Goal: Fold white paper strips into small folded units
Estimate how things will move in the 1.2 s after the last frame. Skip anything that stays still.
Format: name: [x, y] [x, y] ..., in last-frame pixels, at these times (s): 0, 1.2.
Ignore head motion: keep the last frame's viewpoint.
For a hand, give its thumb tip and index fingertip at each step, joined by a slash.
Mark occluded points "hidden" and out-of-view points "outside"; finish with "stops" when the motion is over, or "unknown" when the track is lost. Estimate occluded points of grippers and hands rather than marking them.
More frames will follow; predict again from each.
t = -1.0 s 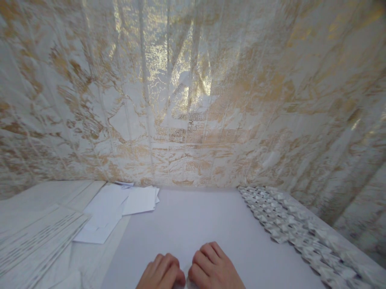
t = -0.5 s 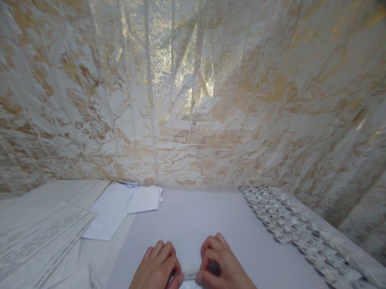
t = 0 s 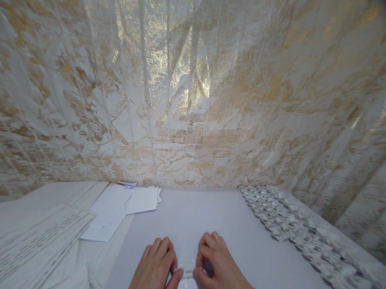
left hand: [176, 268]/[175, 273] [180, 279]/[184, 272]
right hand: [201, 272]/[197, 270] [198, 277]/[204, 284]

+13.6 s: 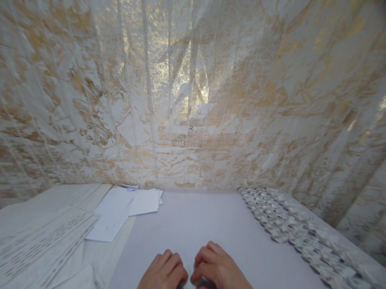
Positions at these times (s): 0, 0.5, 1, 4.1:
right hand: outside/[191, 282] [193, 283]/[190, 282] [194, 273]/[193, 272] [202, 285]/[193, 277]

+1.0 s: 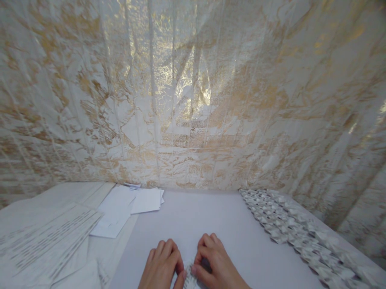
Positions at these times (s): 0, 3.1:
right hand: [194, 271]/[193, 270] [202, 282]/[193, 275]

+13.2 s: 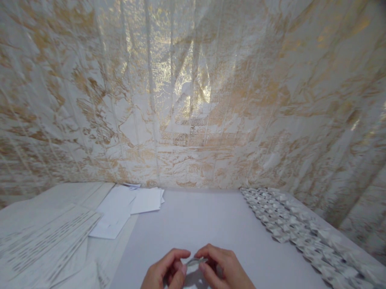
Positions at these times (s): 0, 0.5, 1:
right hand: [200, 270]/[192, 265] [201, 283]/[189, 256] [202, 277]/[188, 252]

